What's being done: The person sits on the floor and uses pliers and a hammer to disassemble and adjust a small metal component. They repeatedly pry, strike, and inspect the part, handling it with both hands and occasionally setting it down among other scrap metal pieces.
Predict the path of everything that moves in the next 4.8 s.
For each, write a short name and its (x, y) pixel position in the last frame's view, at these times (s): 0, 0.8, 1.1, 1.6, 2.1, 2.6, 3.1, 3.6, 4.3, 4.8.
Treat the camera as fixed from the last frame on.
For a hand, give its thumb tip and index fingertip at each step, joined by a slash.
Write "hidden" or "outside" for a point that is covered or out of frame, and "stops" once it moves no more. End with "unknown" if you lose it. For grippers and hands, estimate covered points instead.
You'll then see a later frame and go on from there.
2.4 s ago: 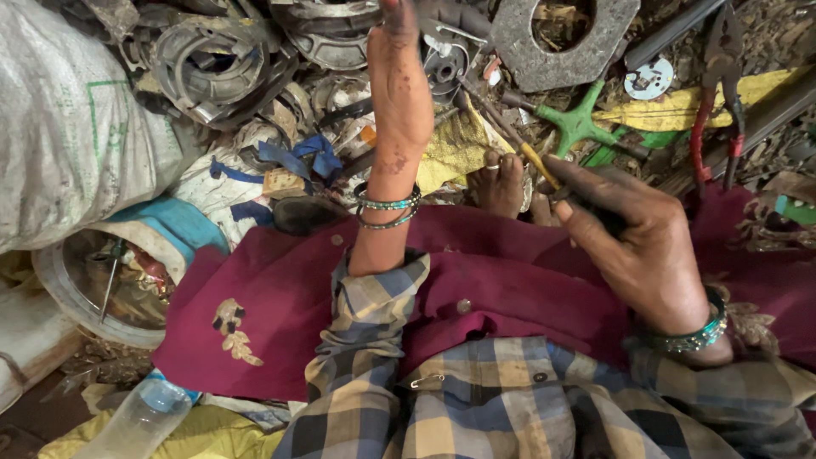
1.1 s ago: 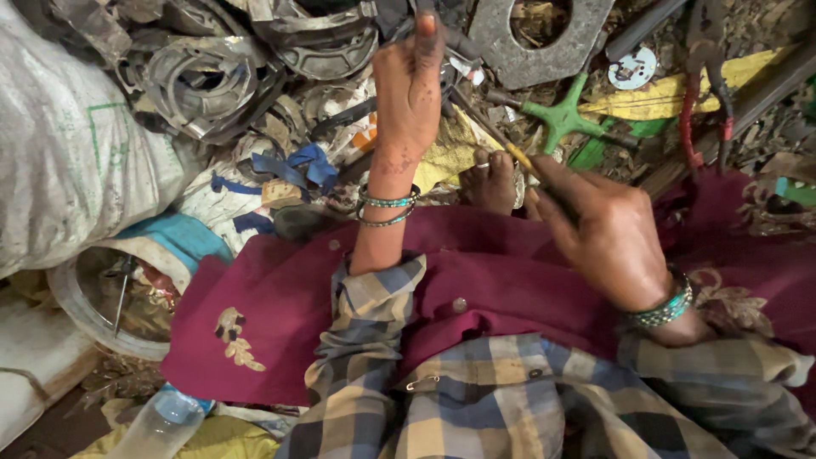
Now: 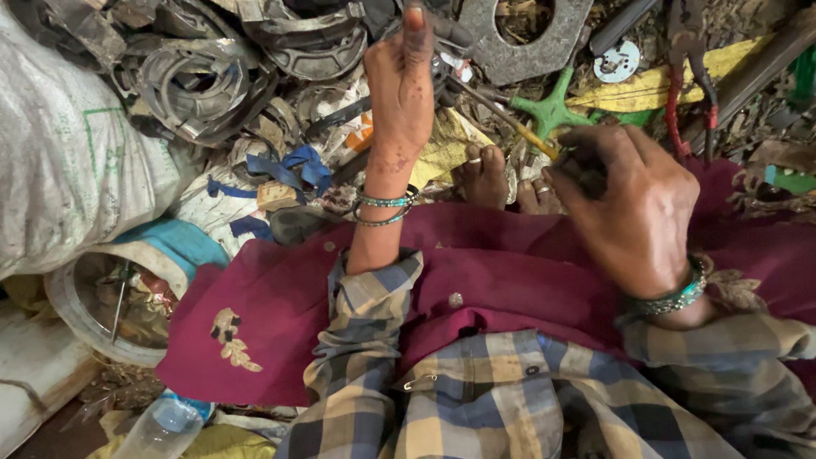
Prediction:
small square metal component: (441, 66) (411, 70) (407, 68) (414, 74) (417, 77) (435, 88) (436, 93) (433, 92) (406, 79) (409, 87)
screwdriver with yellow sleeve and dark handle: (538, 143) (563, 122) (530, 145) (510, 158) (511, 162) (519, 172) (520, 171) (534, 160) (515, 167) (511, 173)
left hand: (413, 26)/(464, 43) (351, 23)/(399, 21) (339, 26)/(399, 24) (353, 32)/outside (366, 34)/(388, 29) (406, 58)/(450, 74) (408, 58)/(453, 73) (394, 54)/(445, 73) (337, 48)/(341, 6) (343, 52)/(355, 7)
right hand: (553, 166)/(570, 132) (573, 186)/(580, 125) (550, 200)/(553, 140) (546, 214)/(530, 161) (546, 220)/(531, 165) (541, 212)/(546, 175) (536, 208)/(543, 175) (565, 179)/(566, 162) (541, 210)/(540, 168) (540, 215)/(539, 172)

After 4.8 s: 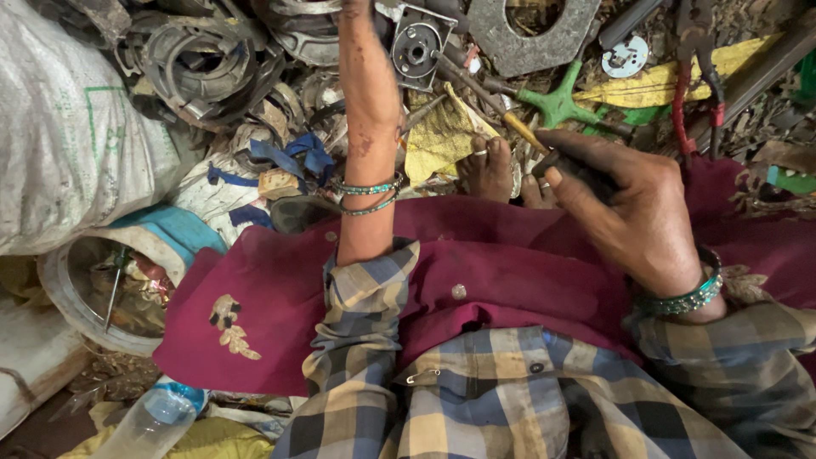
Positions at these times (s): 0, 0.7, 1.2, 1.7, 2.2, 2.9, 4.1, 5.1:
small square metal component: (418, 50) (435, 56) (443, 63) (415, 57) (416, 61) (416, 63) (431, 81) (431, 62)
screwdriver with yellow sleeve and dark handle: (523, 131) (525, 138) (536, 135) (529, 142) (517, 152) (516, 155) (523, 155) (515, 163)
left hand: (352, 6)/outside (389, 18)/(392, 68) (408, 17)/(416, 61) (351, 24)/outside (357, 26)/outside (366, 30)/(379, 7) (390, 54)/(442, 62) (383, 56)/(403, 61)
right hand: (551, 175)/(552, 131) (553, 183)/(554, 141) (571, 161)/(560, 147) (553, 184)/(559, 142) (541, 192)/(545, 151) (541, 195)/(546, 156) (559, 179)/(550, 163) (542, 203)/(540, 163)

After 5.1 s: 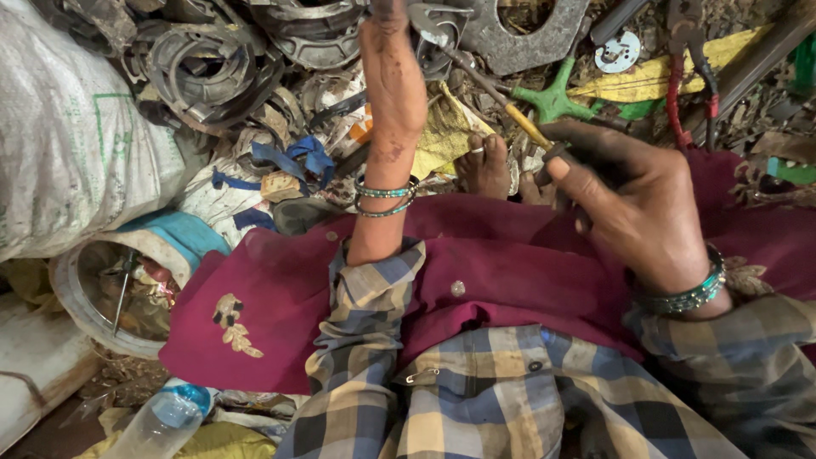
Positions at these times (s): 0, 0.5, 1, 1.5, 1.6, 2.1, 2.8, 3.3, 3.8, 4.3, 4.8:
small square metal component: (436, 33) (439, 30) (452, 30) (428, 41) (426, 42) (431, 44) (421, 49) (431, 50) (421, 49) stops
screwdriver with yellow sleeve and dark handle: (527, 126) (527, 124) (532, 116) (529, 132) (523, 136) (514, 135) (520, 136) (512, 138) (522, 134) (518, 136) (515, 136)
left hand: (387, 24)/(407, 36) (396, 22)/(409, 64) (419, 20)/(419, 60) (364, 13)/(413, 3) (353, 13)/(397, 5) (386, 23)/outside (355, 13)/(422, 41) (366, 15)/(414, 54) (360, 9)/(401, 16) (378, 21)/(419, 19) (363, 17)/(409, 17)
right hand: (556, 166)/(553, 127) (560, 164)/(551, 129) (561, 150)/(559, 122) (555, 172)/(560, 129) (548, 174)/(552, 132) (541, 173)/(544, 135) (545, 172)/(548, 133) (540, 177)/(542, 139) (542, 186)/(554, 140) (543, 184)/(548, 143) (539, 187)/(543, 145)

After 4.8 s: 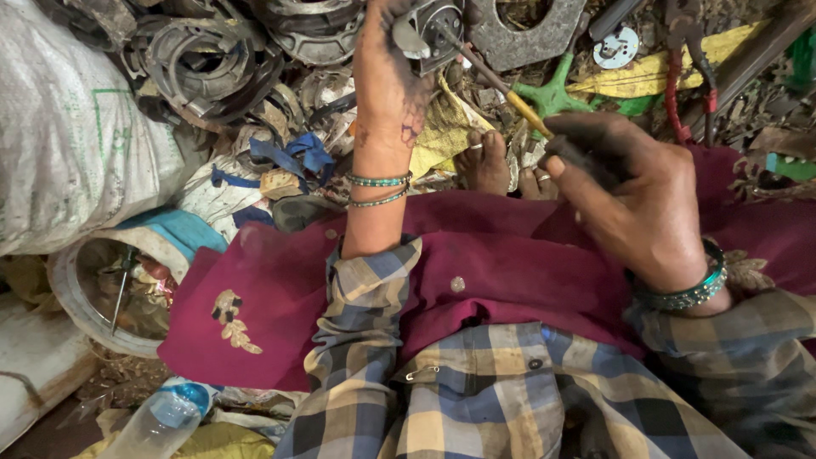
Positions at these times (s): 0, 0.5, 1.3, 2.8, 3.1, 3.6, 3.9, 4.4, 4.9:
small square metal component: (432, 32) (434, 32) (431, 35) (463, 69) (449, 61) (428, 54) (425, 55) (420, 54) (432, 60)
screwdriver with yellow sleeve and dark handle: (528, 112) (523, 118) (524, 119) (543, 120) (542, 115) (532, 125) (530, 130) (526, 134) (529, 141)
left hand: outside (381, 3)/(414, 4) (387, 5)/(423, 7) (444, 24)/(499, 35) (408, 17)/outside (360, 12)/(395, 60) (355, 19)/(393, 70) (365, 29)/(405, 17) (411, 50)/(403, 3)
right hand: (553, 163)/(556, 121) (549, 166)/(553, 125) (551, 168)/(553, 125) (587, 139)/(572, 129) (576, 139)/(573, 121) (553, 159)/(561, 123) (551, 163)/(559, 127) (548, 169)/(558, 131) (551, 176)/(555, 140)

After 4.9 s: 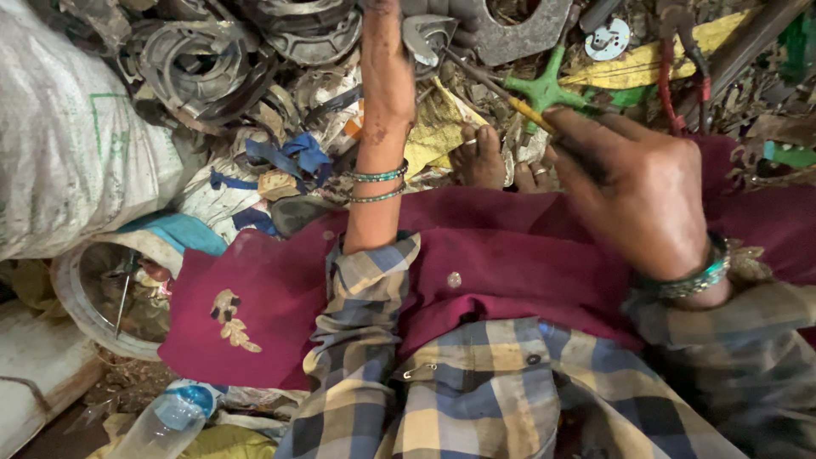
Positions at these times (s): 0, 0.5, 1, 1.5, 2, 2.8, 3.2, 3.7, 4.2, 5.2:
small square metal component: (427, 42) (426, 43) (403, 35) (413, 39) (383, 48) (367, 61) (370, 73) (390, 81) (392, 26) (458, 11)
screwdriver with yellow sleeve and dark handle: (528, 112) (531, 102) (521, 105) (530, 98) (530, 105) (505, 129) (505, 136) (511, 128) (725, 33) hidden
hammer with wooden handle: (750, 43) (750, 43) (750, 43) (750, 43) (750, 43) (750, 43) (750, 43) (750, 43) (750, 43) outside
left hand: (406, 33)/outside (370, 0)/(432, 6) outside/(358, 12) (325, 1)/(376, 62) (330, 14)/outside (340, 21)/outside (316, 4)/(394, 10) (354, 8)/(424, 37) (342, 9)/outside outside
right hand: (551, 148)/(554, 109) (570, 126)/(557, 106) (549, 138)/(548, 107) (582, 127)/(591, 91) (562, 145)/(565, 106) (535, 167)/(538, 124) (534, 177)/(540, 134) (547, 146)/(542, 135) (680, 67)/(698, 36) (675, 14)/outside

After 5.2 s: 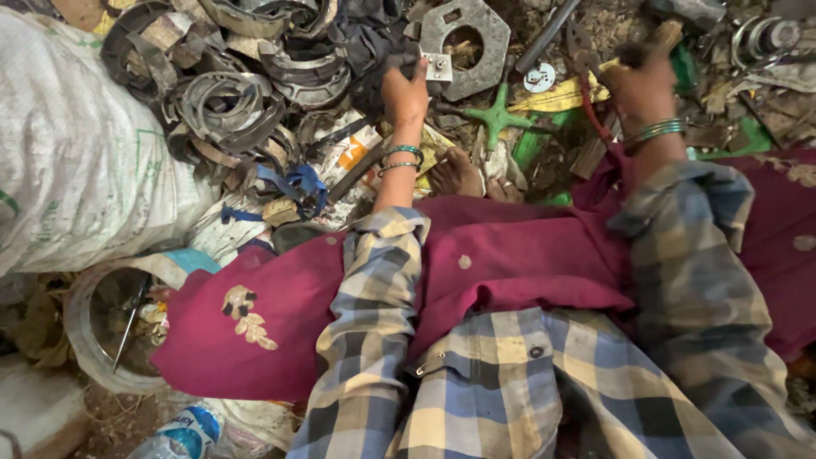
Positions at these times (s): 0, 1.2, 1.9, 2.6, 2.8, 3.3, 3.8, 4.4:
small square metal component: (436, 68) (445, 56) (453, 51) stops
hammer with wooden handle: (663, 45) (686, 32) (523, 42) (506, 42) (516, 49) outside outside outside
left hand: (427, 51)/(413, 55) (447, 78)/(415, 34) (421, 54)/(421, 35) (434, 44)/(424, 33) (429, 47)/(421, 41) (424, 55)/(426, 43) (422, 54)/(424, 36) (414, 61)/(417, 54)
right hand: (613, 64)/(627, 44) (664, 35)/(663, 37) (517, 94)/(546, 56) (509, 93)/(535, 47) (514, 92)/(538, 52) (539, 56)/(582, 11) (552, 45)/outside outside

